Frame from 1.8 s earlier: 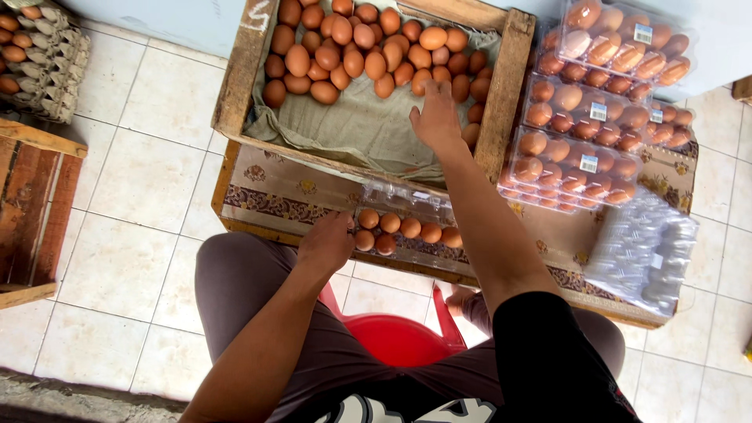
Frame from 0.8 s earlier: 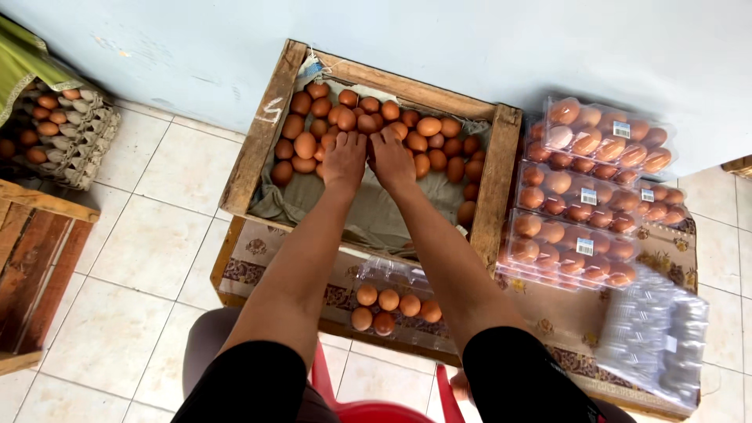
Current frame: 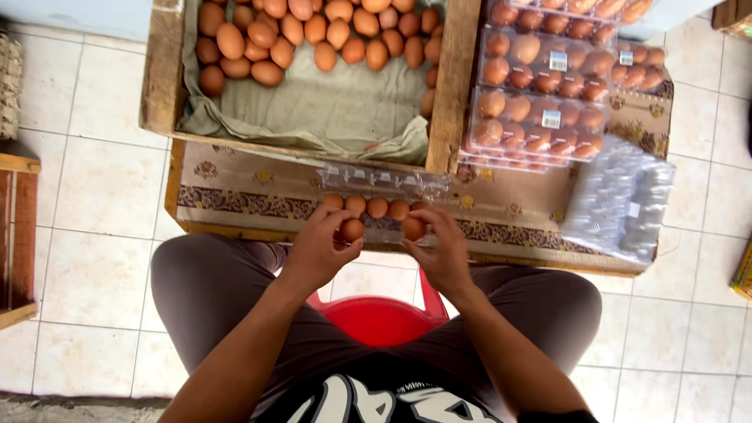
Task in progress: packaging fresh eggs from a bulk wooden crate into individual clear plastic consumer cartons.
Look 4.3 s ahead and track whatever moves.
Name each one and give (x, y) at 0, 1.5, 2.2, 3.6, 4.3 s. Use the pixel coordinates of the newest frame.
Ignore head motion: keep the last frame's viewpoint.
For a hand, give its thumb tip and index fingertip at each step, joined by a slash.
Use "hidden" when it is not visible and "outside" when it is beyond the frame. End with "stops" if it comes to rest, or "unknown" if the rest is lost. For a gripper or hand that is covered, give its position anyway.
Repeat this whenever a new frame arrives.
brown egg: (351, 229) (376, 231) stops
left hand: (362, 238)/(354, 211) (312, 214)/(310, 195) (314, 212)/(314, 194) (321, 206)/(321, 203) (319, 201)/(320, 203)
right hand: (404, 235)/(414, 208) (402, 73)/(399, 49) (417, 60)/(427, 50) (436, 220)/(441, 213) (419, 230)/(438, 222)

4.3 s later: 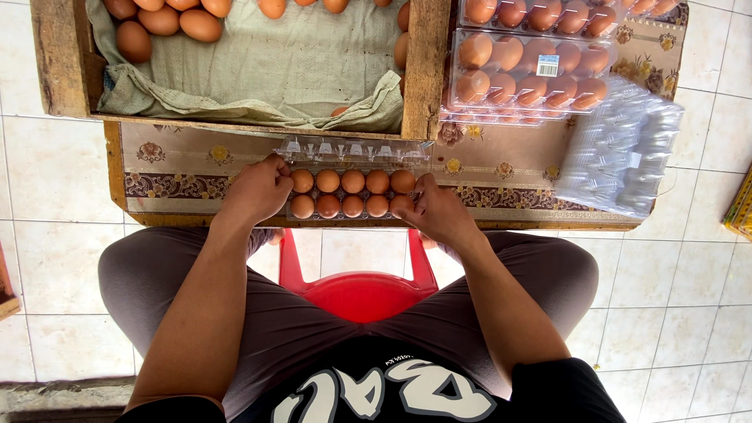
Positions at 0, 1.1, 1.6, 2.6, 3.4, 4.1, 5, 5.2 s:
clear plastic egg carton: (353, 184) (343, 187) (329, 199) (352, 193) (350, 190) (345, 193) (321, 195) (330, 195)
brown egg: (401, 206) (383, 168) (317, 77) (317, 108) stops
left hand: (282, 179)/(285, 180) (286, 184)/(283, 184) (279, 199)/(285, 174) (289, 196)/(295, 173) (291, 194)/(295, 168) (283, 193)/(286, 165) (275, 192)/(284, 180) (281, 189)/(285, 177)
right hand: (396, 205)/(418, 193) (383, 189)/(387, 157) (315, 92)/(321, 62) (400, 197)/(398, 171) (397, 200)/(408, 175) (396, 213)/(400, 175) (253, 29)/(255, 6) (266, 34)/(258, 24)

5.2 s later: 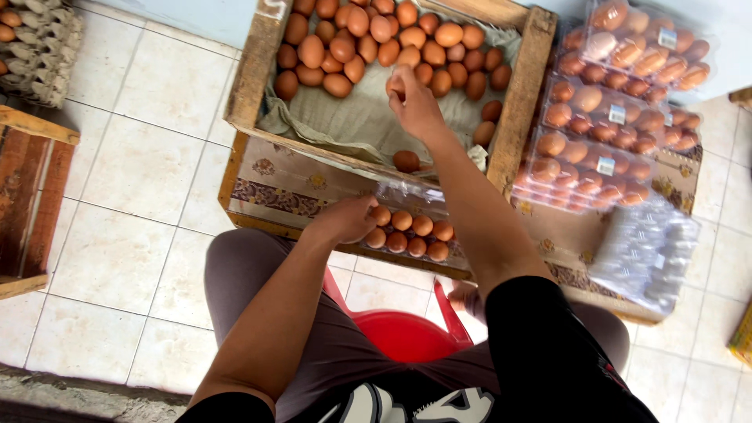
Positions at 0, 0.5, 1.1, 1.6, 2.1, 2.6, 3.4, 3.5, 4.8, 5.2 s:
clear plastic egg carton: (421, 228) (435, 232) (437, 227) (441, 226) (426, 229) (419, 227) (431, 226) (431, 226) (434, 228) (442, 225)
brown egg: (395, 86) (479, 265) (460, 256) stops
brown egg: hidden (464, 236) (464, 236) (464, 236) (465, 207) (383, 125) (391, 124) stops
dark brown egg: hidden hidden hidden hidden hidden hidden (476, 168) (485, 209) (464, 237) (463, 236)
left hand: (378, 216)/(375, 209) (380, 225)/(379, 212) (382, 217)/(382, 209) (382, 219)/(382, 206) (382, 228)/(378, 205) (369, 218)/(365, 195) (373, 206)/(371, 202) (377, 206)/(373, 197) (399, 238)/(398, 226) (445, 241)/(451, 222)
right hand: (397, 99)/(396, 92) (475, 276)/(490, 255) (456, 263)/(478, 248) (464, 240)/(472, 228) (484, 200)/(472, 188) (379, 106)/(390, 112) (481, 169)/(477, 148) (497, 212)/(488, 192) (473, 236)/(482, 226) (497, 238)/(498, 228)

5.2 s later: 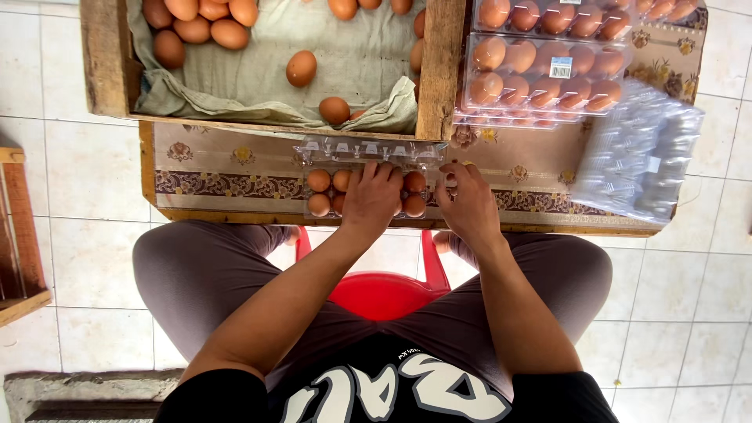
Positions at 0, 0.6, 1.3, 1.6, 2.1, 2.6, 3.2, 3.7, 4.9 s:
clear plastic egg carton: (367, 183) (363, 198) (358, 191) (360, 189) (372, 190) (383, 198) (386, 188) (380, 188) (366, 183)
brown egg: (388, 186) (382, 194) (229, 90) stops
dark brown egg: hidden hidden hidden hidden (316, 114) (394, 183) stops
left hand: (394, 193)/(397, 171) (378, 194)/(385, 171) (241, 59)/(222, 63) outside (330, 120)/(324, 88) (401, 191)/(399, 167) (392, 196)/(407, 174) (390, 194)/(400, 176) (352, 205)/(357, 180)
right hand: (440, 182)/(443, 171) (440, 185)/(438, 176) (432, 189)/(426, 180) (428, 191)/(425, 182) (438, 192)/(435, 180) (441, 195)/(438, 184) (439, 194)/(434, 181) (436, 196)/(431, 181) (408, 203)/(403, 190)

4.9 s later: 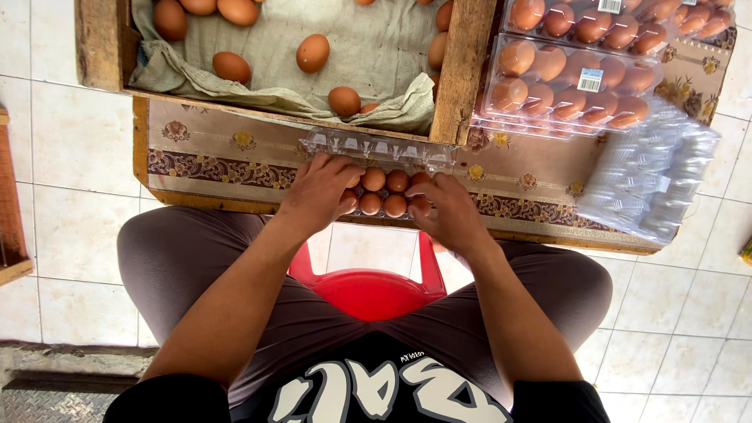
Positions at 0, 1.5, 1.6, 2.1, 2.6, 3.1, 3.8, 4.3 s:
left hand: (355, 200)/(362, 174) (323, 204)/(321, 197) (313, 204)/(307, 201) (322, 204)/(310, 199) (323, 191)/(300, 179) (350, 216)/(351, 208) (346, 189)/(345, 169) (345, 191)/(344, 171)
right hand: (414, 203)/(409, 190) (387, 219)/(395, 195) (386, 217)/(392, 197) (376, 217)/(377, 200) (376, 211)/(380, 197) (401, 198)/(402, 188) (381, 191)/(383, 170) (375, 189)/(377, 170)

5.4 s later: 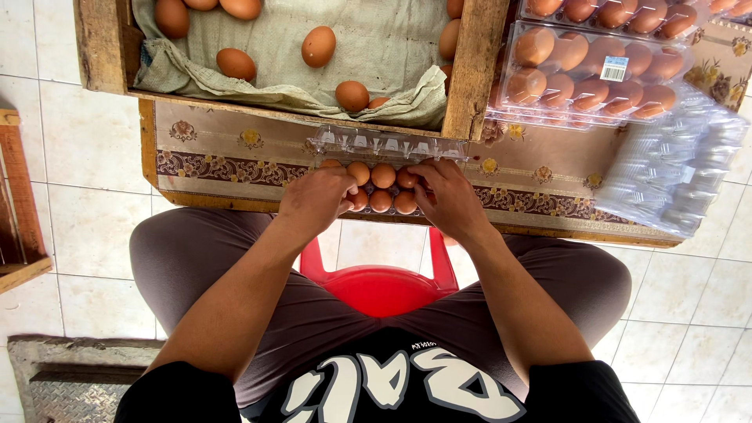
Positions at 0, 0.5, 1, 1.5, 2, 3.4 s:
left hand: (350, 203)/(350, 193) (304, 171)/(294, 159) (302, 165)/(307, 142) (318, 188)/(313, 169) (321, 183)/(311, 160) (345, 204)/(350, 214)
right hand: (418, 188)/(409, 171) (458, 187)/(458, 179) (475, 167)/(469, 155) (443, 196)/(447, 191) (443, 191)/(444, 192) (419, 201)/(416, 207)

